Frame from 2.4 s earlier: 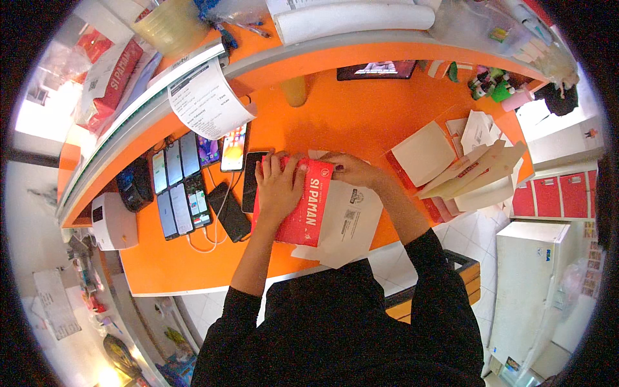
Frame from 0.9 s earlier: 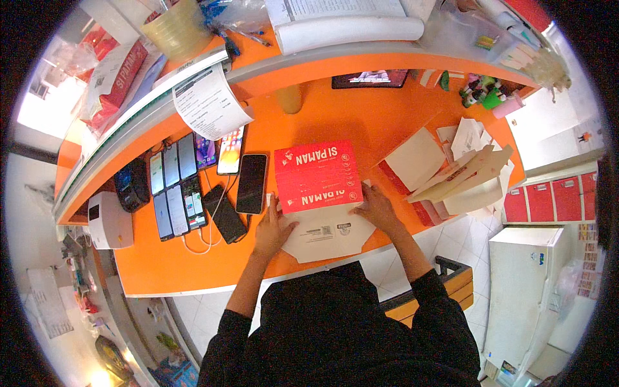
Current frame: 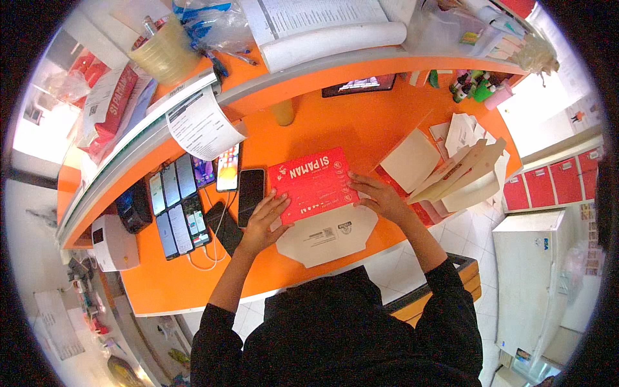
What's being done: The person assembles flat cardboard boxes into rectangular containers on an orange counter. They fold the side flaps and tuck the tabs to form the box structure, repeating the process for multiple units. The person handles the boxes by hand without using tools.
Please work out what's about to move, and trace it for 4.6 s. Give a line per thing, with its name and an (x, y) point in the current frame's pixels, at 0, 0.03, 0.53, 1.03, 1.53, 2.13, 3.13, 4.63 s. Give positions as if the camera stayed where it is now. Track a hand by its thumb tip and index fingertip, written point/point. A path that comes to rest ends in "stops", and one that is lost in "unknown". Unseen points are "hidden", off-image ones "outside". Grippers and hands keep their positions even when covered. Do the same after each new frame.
left hand: (290, 228)/(289, 202) (290, 227)/(289, 201) (294, 229)/(282, 200) (292, 225)/(282, 200) (314, 104)/(302, 80) (292, 69)/(284, 58) (277, 79)/(270, 67) (336, 103)/(326, 94)
right hand: (358, 206)/(347, 186) (358, 205)/(347, 185) (355, 207)/(346, 179) (352, 201)/(343, 174) (358, 250)/(355, 224) (443, 250)/(445, 230) (444, 238)/(448, 216) (480, 176)/(486, 163)

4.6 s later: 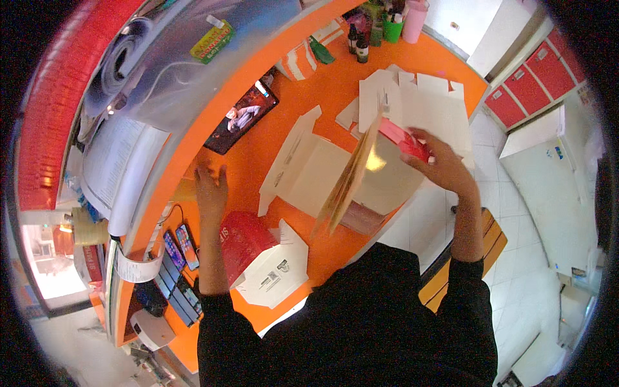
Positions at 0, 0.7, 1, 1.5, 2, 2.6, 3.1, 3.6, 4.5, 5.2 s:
stack of nested red SI PAMAN boxes: (251, 250) (251, 250) (251, 250) (251, 250) (251, 250) (251, 250) (251, 250) (251, 250) (266, 241) (273, 243)
single red and white cardboard box: (308, 172) (308, 172) (308, 172) (308, 172) (313, 199) (310, 256) (294, 278) (273, 267) (303, 251) (305, 248)
bunch of nested open cardboard boxes: (372, 176) (361, 178) (383, 174) (425, 108) stops
left hand: (220, 166)/(209, 163) (316, 221)/(329, 210) (350, 221)/(355, 203) (372, 167)/(350, 147) (306, 232)/(304, 224) (312, 295)/(293, 271) (271, 296)/(254, 280) (244, 279)/(221, 266) (275, 261)/(253, 240) (272, 258)/(248, 241)
right hand: (403, 157)/(412, 129) (398, 152)/(387, 133) (418, 160)/(415, 143) (460, 102)/(465, 95) (355, 189)/(328, 165) (329, 210)/(324, 194) (310, 253)/(308, 238) (289, 248)/(284, 227) (302, 218)/(286, 205) (299, 220)/(282, 212)

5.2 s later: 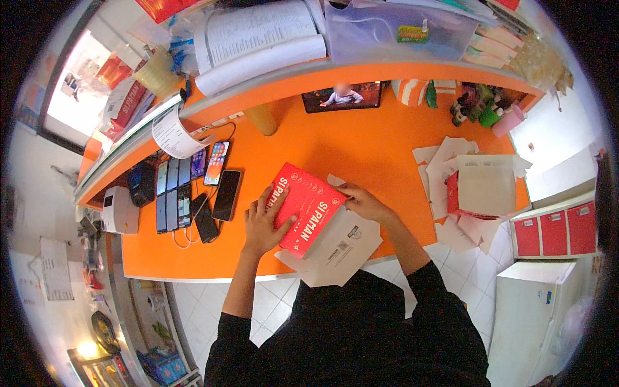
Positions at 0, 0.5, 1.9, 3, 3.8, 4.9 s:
stack of nested red SI PAMAN boxes: (306, 208) (304, 209) (297, 197) (302, 197) (297, 201) (312, 207)
left hand: (295, 220)/(287, 191) (295, 220)/(285, 192) (289, 237)/(262, 221) (290, 241)/(268, 220) (285, 240)/(275, 219) (308, 189)/(302, 169)
right hand: (338, 204)/(329, 189) (340, 213)/(335, 200) (340, 220)/(340, 189) (341, 218)/(342, 196) (340, 208)/(330, 192) (337, 181)/(337, 172)

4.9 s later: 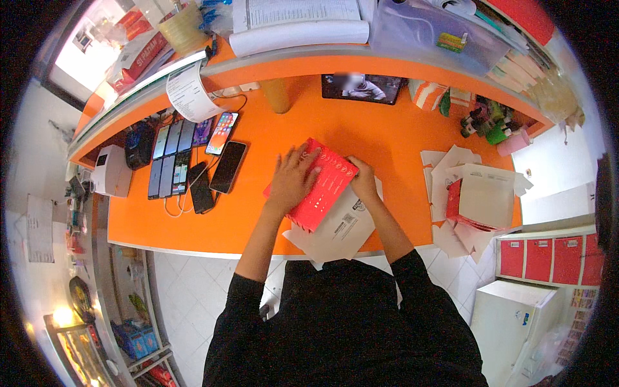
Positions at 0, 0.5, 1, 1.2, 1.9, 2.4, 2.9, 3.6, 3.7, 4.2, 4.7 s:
left hand: (315, 171)/(312, 150) (322, 167)/(321, 148) (322, 167)/(320, 148) (321, 165)/(320, 148) (329, 160)/(329, 151) (320, 226)/(302, 200) (311, 229)/(301, 205) (301, 227)/(296, 206) (299, 226)/(295, 207) (296, 225)/(296, 207) (298, 221)/(297, 201)
right hand: (343, 169)/(344, 160) (342, 169)/(344, 161) (341, 172)/(345, 166) (342, 170)/(345, 163) (340, 170)/(344, 165) (349, 172)/(350, 153) (359, 185)/(352, 166) (365, 190)/(354, 175) (365, 187)/(354, 173) (364, 183)/(355, 174) (334, 222)/(336, 211)

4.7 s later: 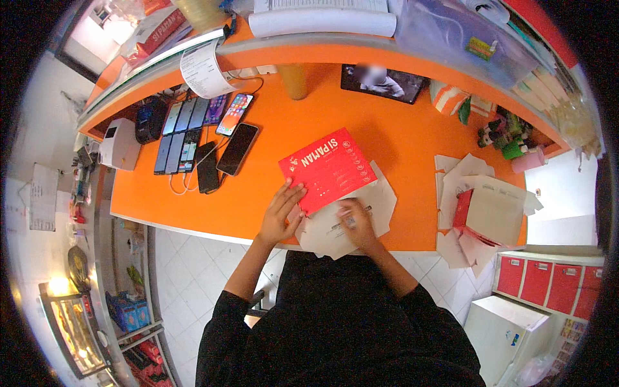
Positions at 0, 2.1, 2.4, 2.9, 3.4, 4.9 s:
stack of nested red SI PAMAN boxes: (331, 176) (331, 176) (332, 169) (318, 176) stops
left hand: (303, 211)/(304, 191) (309, 210)/(308, 191) (312, 203)/(309, 182) (227, 243)/(219, 225) (202, 259)/(202, 249) (163, 186)/(172, 179)
right hand: (339, 216)/(342, 205) (310, 221)/(311, 212) (314, 213)/(317, 203) (328, 216)/(344, 212) (274, 198)/(289, 192) (162, 36)/(177, 5)

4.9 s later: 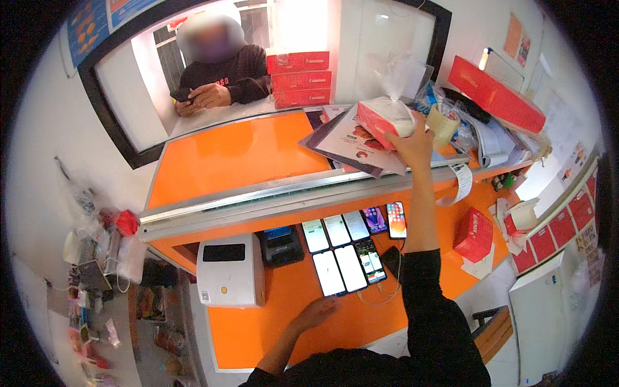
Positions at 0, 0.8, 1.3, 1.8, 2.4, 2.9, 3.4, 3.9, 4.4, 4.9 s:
red box in a clear plastic bag: (387, 121) (434, 255) (430, 255) (411, 241) (283, 184) (247, 162) (241, 149) (251, 141) hidden hidden
left hand: (336, 309)/(337, 299) (422, 329)/(381, 243) (416, 334)/(376, 257) outside outside/(166, 383) outside/(176, 347) (218, 368)/(237, 315) (376, 294)/(384, 293) (465, 285)/(459, 280) (477, 223)/(475, 215)
right hand: (388, 134)/(418, 112) (470, 255)/(461, 229) (463, 253)/(453, 226) (451, 237)/(440, 206) (296, 213)/(325, 173) (229, 195)/(259, 155) (225, 182)/(254, 144) (384, 270)/(384, 261) (477, 298)/(476, 299) (477, 230)/(480, 223)

